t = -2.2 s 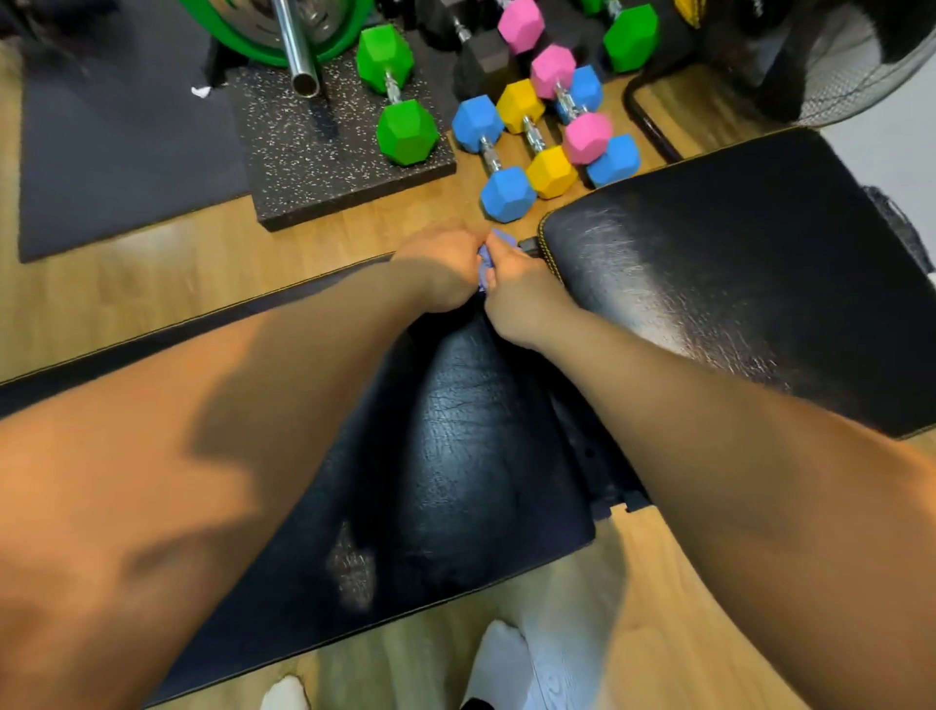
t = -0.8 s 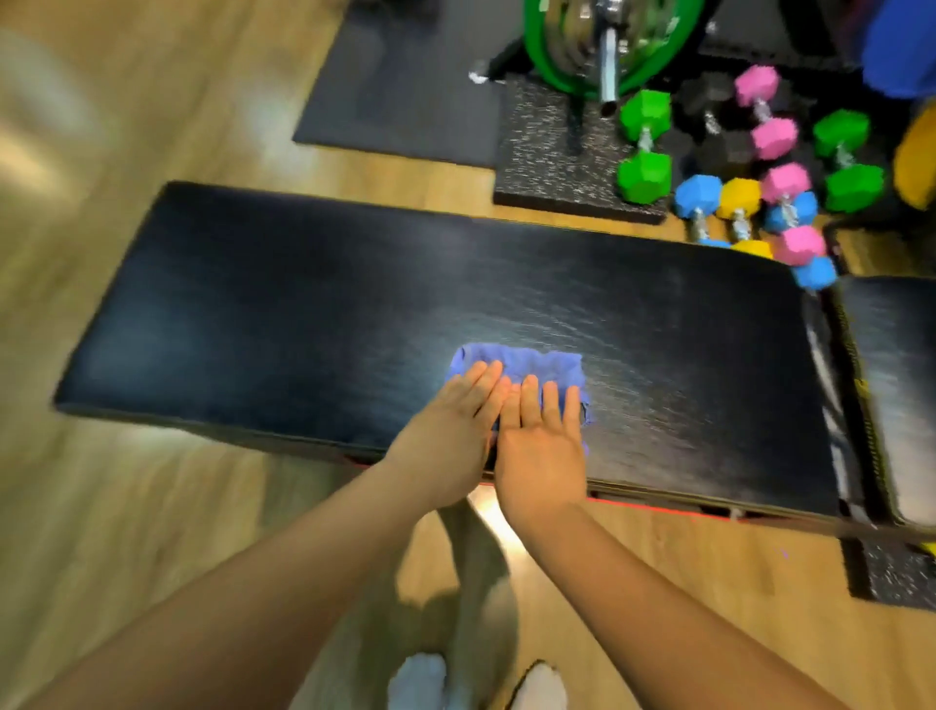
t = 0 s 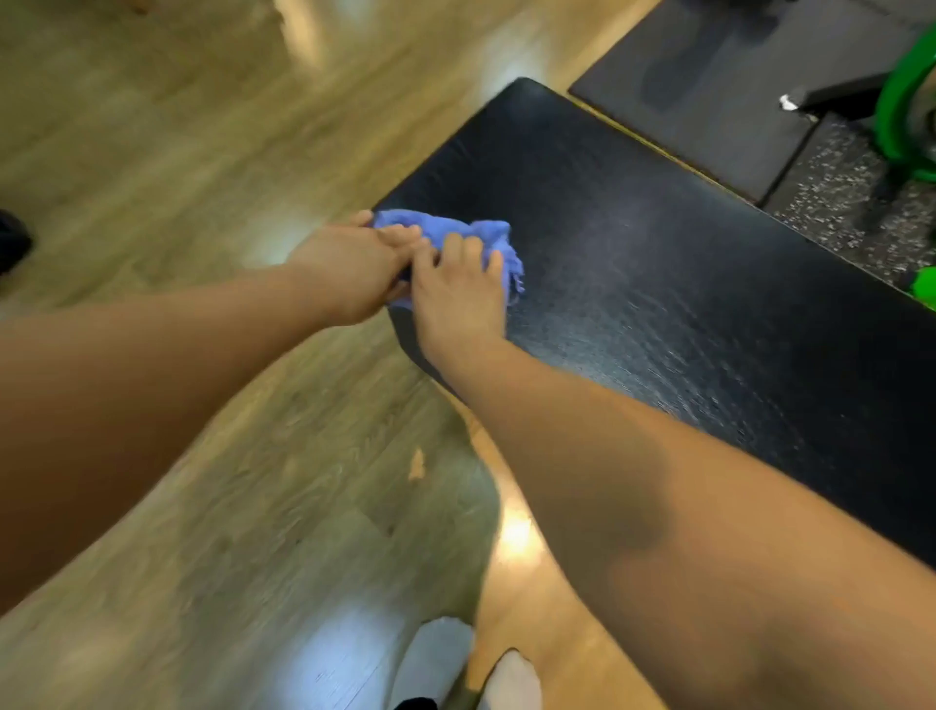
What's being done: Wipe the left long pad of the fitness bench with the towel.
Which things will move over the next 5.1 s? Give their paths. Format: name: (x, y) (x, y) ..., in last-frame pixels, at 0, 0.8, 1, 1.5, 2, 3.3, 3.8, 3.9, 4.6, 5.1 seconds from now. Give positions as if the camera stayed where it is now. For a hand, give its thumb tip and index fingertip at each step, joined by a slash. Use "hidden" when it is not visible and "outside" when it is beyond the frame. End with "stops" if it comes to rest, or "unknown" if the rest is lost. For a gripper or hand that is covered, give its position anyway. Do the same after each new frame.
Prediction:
blue-purple towel: (446, 249) (918, 601) outside (806, 529) (433, 263) (523, 99) (547, 100) (542, 125) (532, 251) (779, 456)
left hand: (416, 289)/(426, 244) (851, 634)/(879, 585) (914, 698)/outside (740, 527)/(791, 506) (391, 266)/(422, 245) (526, 95)/(538, 70) (527, 122)/(543, 79) (532, 138)/(546, 89) (521, 269)/(539, 215) (790, 491)/(801, 417)
right hand: (431, 294)/(439, 257) (922, 658)/(931, 620) outside (807, 574)/(835, 530) (434, 301)/(449, 262) (521, 99)/(546, 65) (531, 125)/(558, 87) (532, 145)/(560, 108) (521, 290)/(549, 243) (770, 519)/(776, 459)

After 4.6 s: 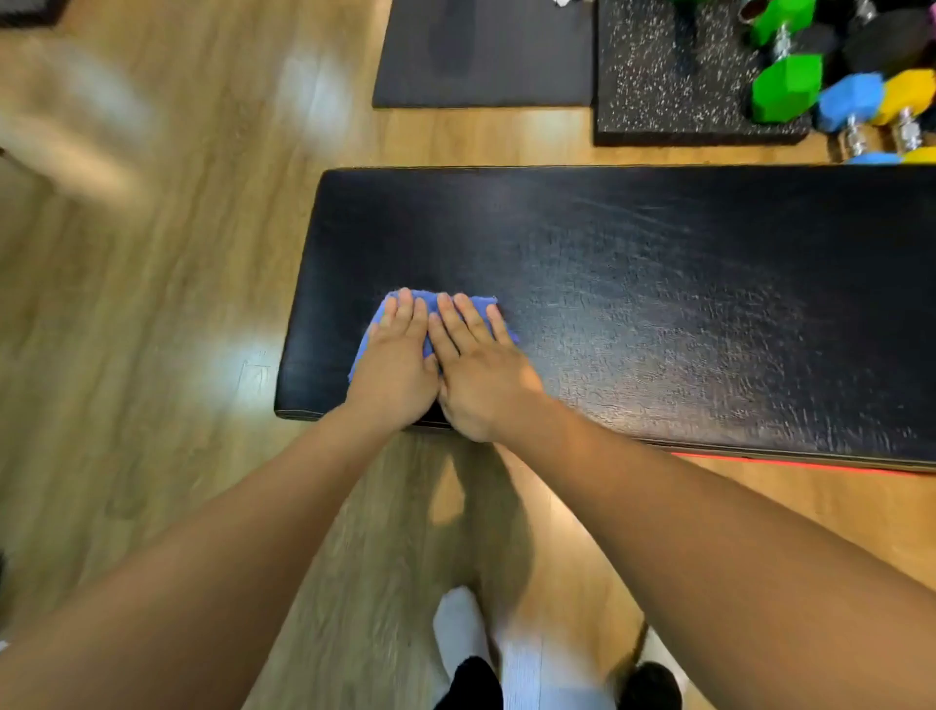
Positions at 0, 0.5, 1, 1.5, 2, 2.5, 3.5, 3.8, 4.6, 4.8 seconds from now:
blue-purple towel: (431, 329) (725, 373) outside (720, 336) (382, 350) (342, 298) (371, 399) (388, 272) (531, 201) (584, 226)
left hand: (433, 351)/(418, 294) (749, 401)/(723, 332) outside (743, 375)/(699, 304) (379, 385)/(349, 345) (344, 311)/(307, 273) (357, 431)/(343, 406) (376, 273)/(354, 227) (526, 225)/(521, 234) (581, 277)/(577, 276)
right hand: (444, 370)/(441, 313) (749, 432)/(727, 370) outside (726, 389)/(718, 334) (383, 403)/(376, 336) (354, 322)/(337, 268) (415, 429)/(379, 393) (418, 268)/(396, 232) (564, 226)/(542, 180) (605, 281)/(586, 248)

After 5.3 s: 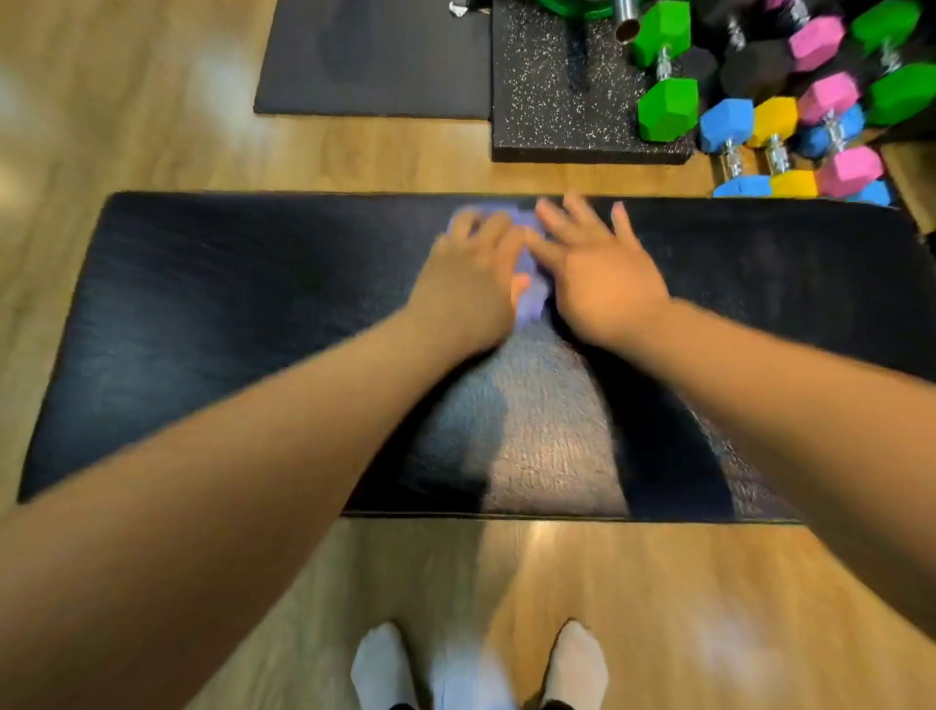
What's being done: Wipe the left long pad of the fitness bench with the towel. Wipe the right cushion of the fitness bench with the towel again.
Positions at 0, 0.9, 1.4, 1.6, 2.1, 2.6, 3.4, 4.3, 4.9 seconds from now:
blue-purple towel: (526, 261) (735, 228) (839, 330) (827, 238) (900, 362) outside outside outside outside
left hand: (519, 281)/(500, 257) (738, 264)/(725, 203) (837, 340)/(839, 273) (827, 255)/(820, 203) (913, 372)/(902, 294) outside outside outside outside
right hand: (561, 276)/(532, 228) (746, 256)/(740, 208) (871, 348)/(827, 304) (840, 260)/(829, 216) (931, 363)/(892, 318) outside outside outside outside

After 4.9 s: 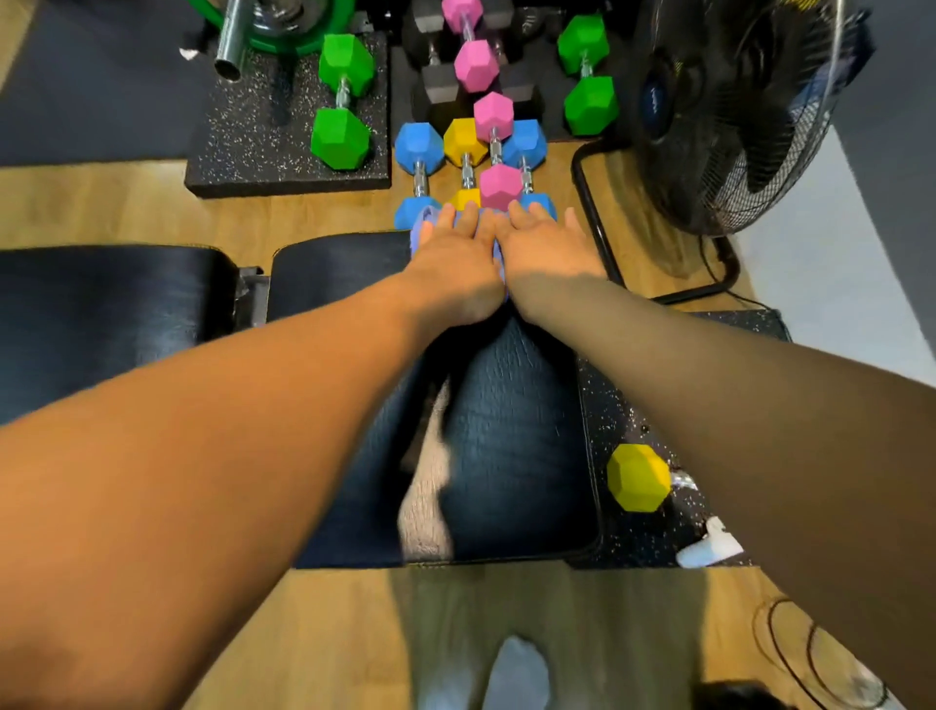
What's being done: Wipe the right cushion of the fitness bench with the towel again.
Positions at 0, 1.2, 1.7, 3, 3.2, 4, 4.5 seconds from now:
blue-purple towel: (493, 246) (271, 460) (285, 295) (473, 568) (443, 541) (574, 375) (317, 255)
left hand: (495, 266)/(486, 210) (132, 564)/(124, 479) (125, 531)/(102, 452) (131, 542)/(115, 461) (143, 547)/(123, 484) (450, 394)/(417, 325) (450, 394)/(421, 327)
right hand: (506, 261)/(495, 208) (235, 477)/(256, 404) (259, 293)/(277, 255) (532, 592)/(437, 575) (479, 567)/(436, 527) (588, 343)/(571, 350) (317, 240)/(320, 260)

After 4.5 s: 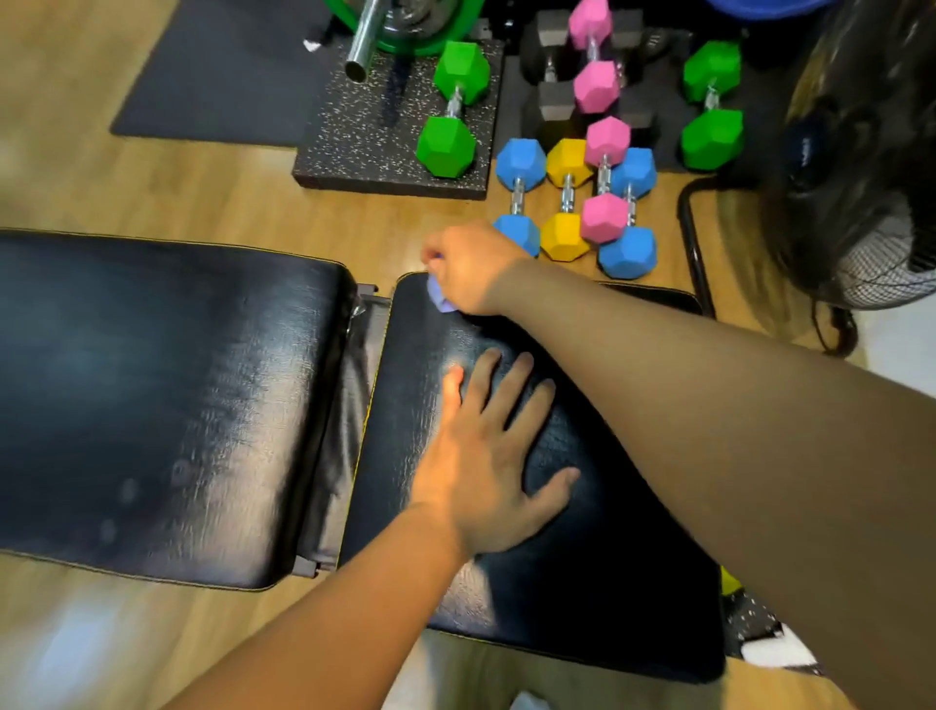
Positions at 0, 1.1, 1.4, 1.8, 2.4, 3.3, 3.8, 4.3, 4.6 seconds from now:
blue-purple towel: (443, 290) (649, 569) (475, 432) (418, 472) (363, 508) (449, 420) (468, 358) (524, 503) (631, 410)
left hand: (570, 467)/(543, 385) (578, 536)/(599, 492) (414, 450)/(438, 418) (404, 503)/(399, 481) (309, 528)/(350, 499) (432, 454)/(448, 448) (447, 370)/(472, 338) (492, 557)/(541, 479) (461, 522)/(479, 441)
right hand: (445, 274)/(446, 296) (606, 606)/(609, 536) (435, 484)/(430, 426) (396, 539)/(398, 471) (326, 571)/(334, 507) (419, 466)/(431, 387) (412, 387)/(455, 305) (489, 573)/(501, 482) (603, 442)/(621, 404)

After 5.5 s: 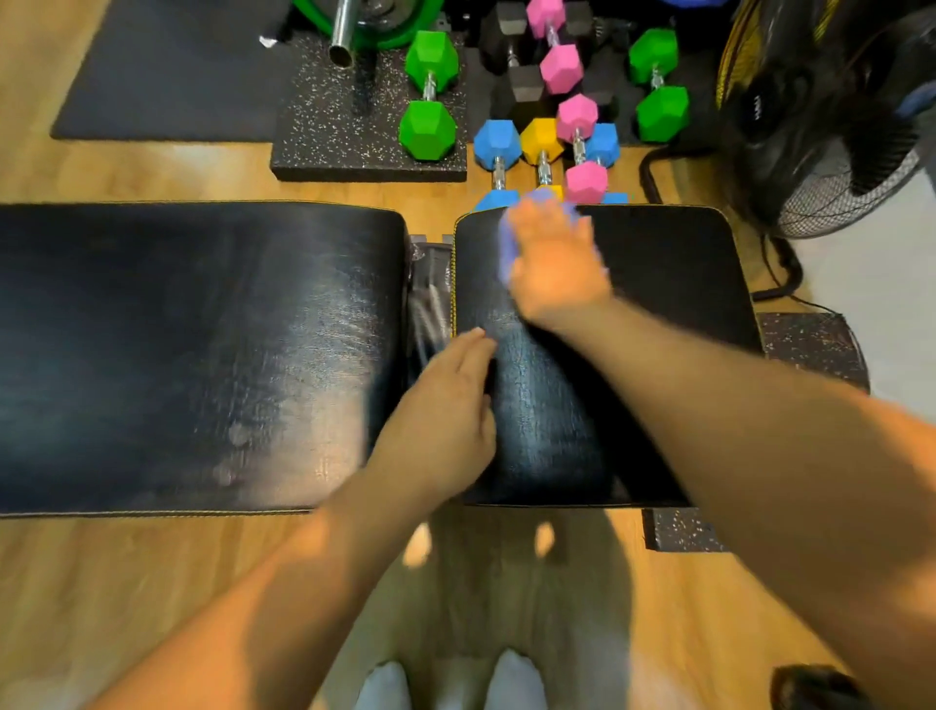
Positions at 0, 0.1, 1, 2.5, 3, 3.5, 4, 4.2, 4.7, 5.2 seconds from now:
blue-purple towel: (534, 234) (509, 282) (658, 220) (214, 357) (108, 357) (51, 310) (31, 309) (16, 248) outside outside
left hand: (474, 387)/(490, 333) (483, 346)/(503, 304) (535, 336)/(538, 282) (223, 390)/(248, 384) (69, 392)/(115, 362) (24, 319)/(64, 295) (2, 316)/(9, 266) outside outside outside
right hand: (520, 274)/(514, 238) (500, 320)/(481, 277) (607, 227)/(608, 225) (243, 411)/(228, 401) (89, 405)/(113, 374) (68, 320)/(72, 308) (27, 307)/(31, 262) (17, 270)/(6, 200) outside outside

